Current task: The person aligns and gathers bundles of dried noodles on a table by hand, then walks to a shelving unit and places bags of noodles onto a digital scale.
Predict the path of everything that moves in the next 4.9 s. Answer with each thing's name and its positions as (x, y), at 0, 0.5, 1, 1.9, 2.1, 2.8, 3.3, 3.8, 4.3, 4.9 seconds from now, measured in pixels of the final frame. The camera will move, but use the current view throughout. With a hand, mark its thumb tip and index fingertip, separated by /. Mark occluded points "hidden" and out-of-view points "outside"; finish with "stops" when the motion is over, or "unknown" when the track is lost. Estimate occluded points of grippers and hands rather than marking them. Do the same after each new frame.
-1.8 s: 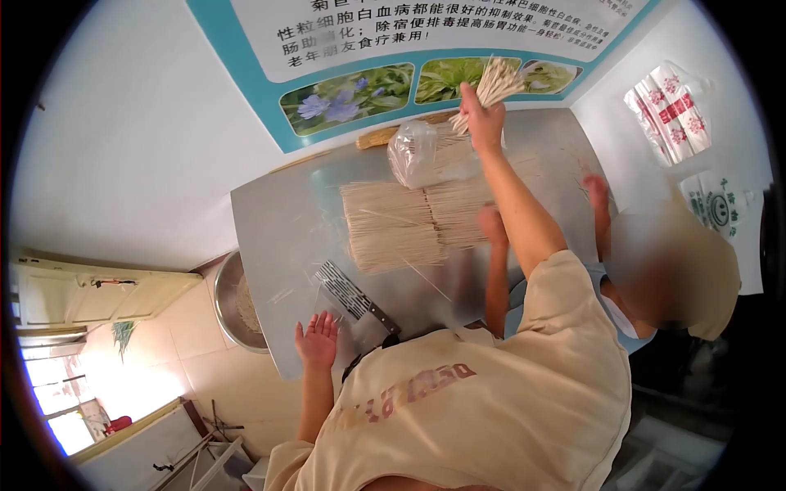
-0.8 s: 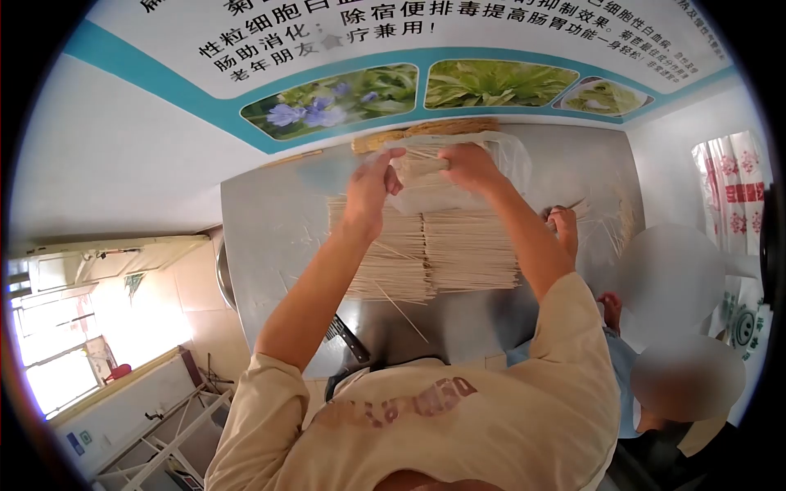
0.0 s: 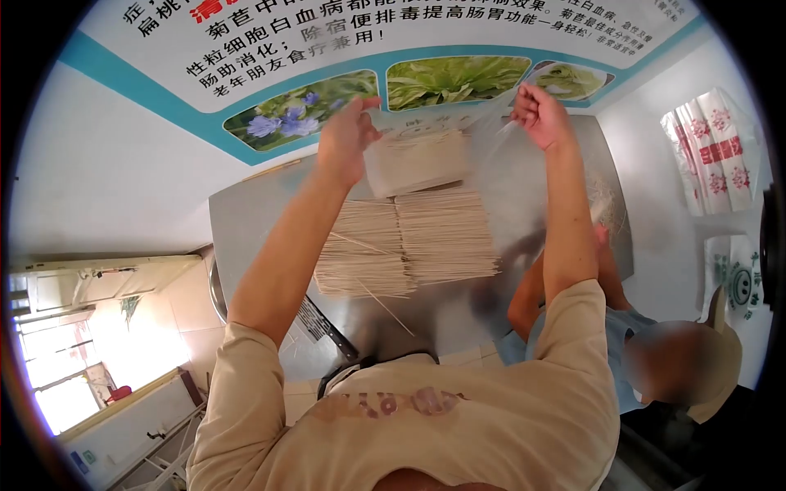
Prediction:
clear plastic bag of noodles: (424, 157) (458, 163) (461, 161) (467, 156) (467, 150) (475, 156) (470, 165) (456, 161) stops
left hand: (358, 101)/(379, 105) (414, 116)/(429, 125) (430, 139)/(442, 147) (449, 133)/(465, 142) (459, 131)/(474, 142) (465, 118)/(479, 128) (451, 123)/(463, 132) (358, 165)/(358, 163) (314, 363)/(314, 357) (278, 326)/(277, 311)
right hand: (526, 84)/(522, 95) (546, 101)/(538, 114) (499, 148)/(505, 141) (496, 142)/(495, 143) (500, 139)/(499, 139) (509, 134)/(508, 132) (488, 143)/(486, 142) (407, 267)/(407, 266) (391, 313)/(396, 311) (337, 348)/(341, 336)

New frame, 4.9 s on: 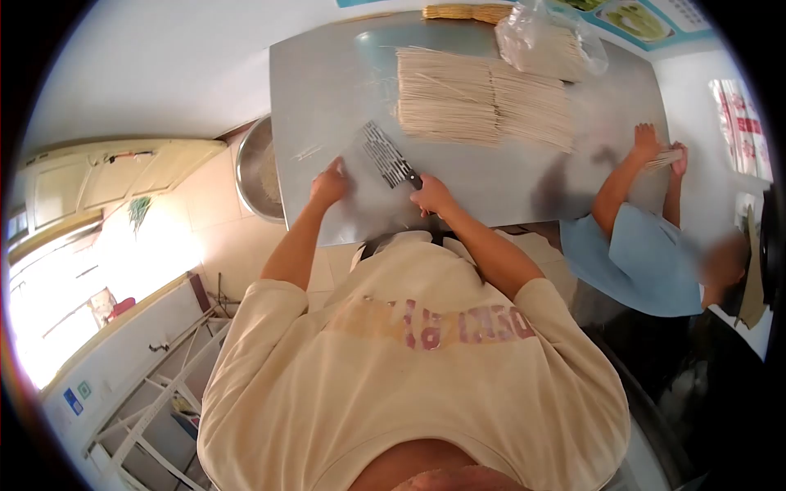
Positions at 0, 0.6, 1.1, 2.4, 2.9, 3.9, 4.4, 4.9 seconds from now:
cleaver with dark handle: (391, 161) (488, 198) (480, 145) (476, 157) stops
bundle of dried noodles: hidden (454, 117) (455, 87) (462, 134) (402, 143) (391, 138) (383, 158) (382, 140)
left hand: (341, 174)/(342, 158) (437, 140)/(442, 96) (434, 86)/(440, 77) (468, 99)/(464, 93) (424, 146)/(393, 113) (385, 193)/(390, 168) (401, 176)/(400, 137) (398, 163)/(404, 110)
right hand: (415, 199)/(418, 189) (489, 240)/(494, 239) (490, 176)/(490, 185) (450, 129)/(450, 125) (392, 154)/(389, 128) (379, 144)/(375, 134) (384, 179)/(373, 154) (374, 158)/(369, 135)

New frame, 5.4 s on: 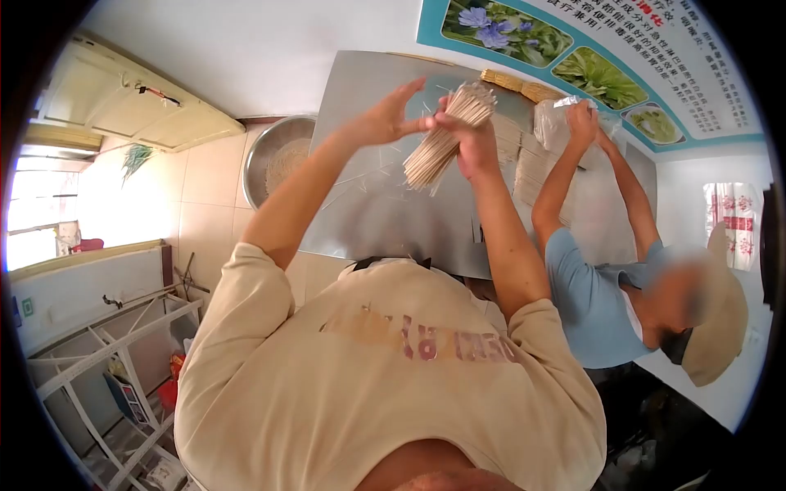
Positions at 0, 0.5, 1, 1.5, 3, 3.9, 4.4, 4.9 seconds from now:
bundle of dried noodles: (448, 135) (446, 153) (437, 174) (459, 153) (456, 186) (464, 188) (472, 199) (489, 194)
left hand: (438, 136)/(431, 78) (439, 196)/(447, 185) (428, 197)/(459, 201) (444, 204)/(429, 178) (437, 203)/(454, 215) (460, 229)/(460, 220) (459, 220)/(479, 228) (472, 218)/(489, 225)
right hand: (442, 112)/(445, 96) (507, 118)/(458, 112) (494, 131)/(437, 120) (451, 134)/(453, 131) (500, 155)/(461, 145) (510, 167)/(470, 149) (530, 178)/(477, 163) (527, 159)/(494, 148)

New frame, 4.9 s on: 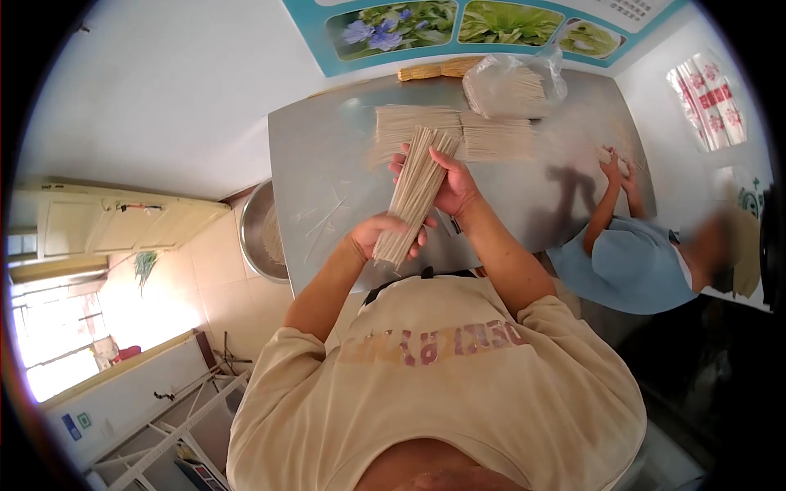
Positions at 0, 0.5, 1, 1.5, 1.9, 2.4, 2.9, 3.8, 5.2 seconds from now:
bundle of dried noodles: (416, 195) (395, 195) (372, 214) (353, 175) (395, 189) (417, 207) (442, 209) (524, 100) hidden
left hand: (406, 226)/(432, 223) (394, 239)/(418, 223) (364, 250)/(412, 230) (321, 192)/(335, 192) (375, 197)/(391, 193) (414, 213)/(440, 213) (457, 243)/(450, 234) (439, 147)/(460, 169) (440, 183)/(444, 191)
right hand: (437, 145)/(406, 149) (410, 149)/(378, 147) (379, 158)/(362, 153) (335, 172)/(337, 142) (383, 139)/(377, 130) (450, 142)/(408, 151) (438, 181)/(427, 184) (536, 75)/(531, 73) (486, 146)/(487, 144)

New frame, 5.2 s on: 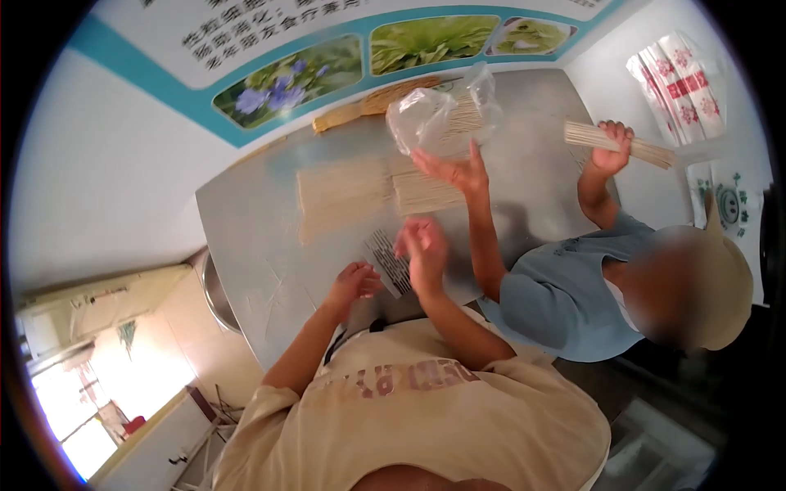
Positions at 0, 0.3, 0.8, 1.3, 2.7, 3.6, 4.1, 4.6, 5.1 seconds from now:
cleaver with dark handle: (389, 263) (389, 263) (392, 269) (382, 272) (375, 255) (332, 278) stops
bundle of dried noodles: (344, 196) (344, 196) (344, 196) (350, 193) (362, 221) (342, 266) (336, 237) (363, 257) (326, 217)
left hand: (367, 266)/(374, 269) (347, 279)/(344, 272) (327, 237)/(322, 201) (336, 212)/(332, 159) (336, 244)/(333, 229) (321, 278)/(327, 257) (337, 243)/(319, 220) (364, 296)/(365, 293) (305, 238)/(296, 200)
right hand: (406, 231)/(407, 226) (412, 298)/(416, 289) (410, 295)/(417, 279) (397, 299)/(394, 294) (396, 263)/(394, 262) (315, 268)/(312, 256) (313, 250)/(310, 228) (347, 220)/(325, 247) (305, 238)/(302, 226)

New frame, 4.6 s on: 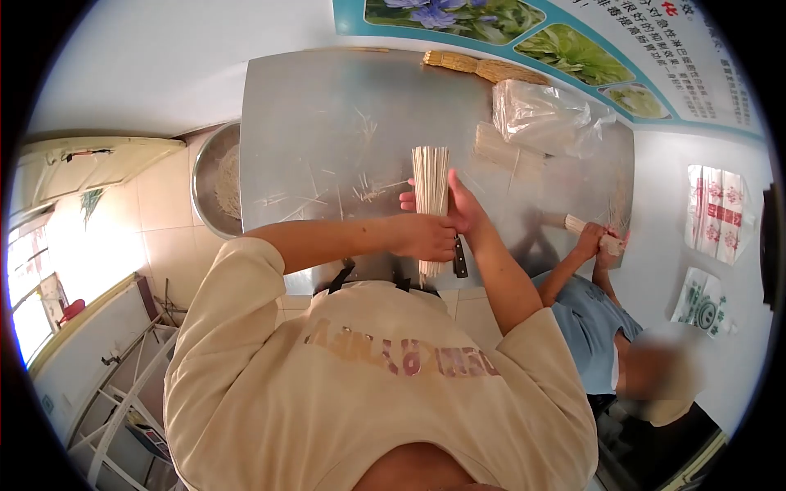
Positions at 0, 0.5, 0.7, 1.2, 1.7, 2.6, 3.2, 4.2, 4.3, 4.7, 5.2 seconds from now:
bundle of dried noodles: (431, 206) (426, 153) (408, 148) (432, 156) (426, 153) (520, 107) (480, 134) (427, 284) (427, 293) (427, 298) (407, 284)
left hand: (437, 249)/(442, 247) (423, 167)/(427, 122) (420, 172)/(428, 138) (433, 174)/(447, 140) (429, 171)/(444, 142) (527, 107)/(559, 62) (455, 195)/(438, 160) (413, 312)/(422, 296) (413, 316)/(434, 306) (387, 320)/(423, 323) (398, 318)/(410, 303)
right hand: (456, 167)/(411, 182) (408, 164)/(405, 150) (405, 164)/(403, 144) (422, 170)/(424, 141) (419, 168)/(419, 140) (479, 106)/(484, 82) (488, 105)/(475, 110) (466, 250)/(428, 227) (477, 251)/(434, 229) (456, 265)/(427, 235) (413, 252)/(411, 235)

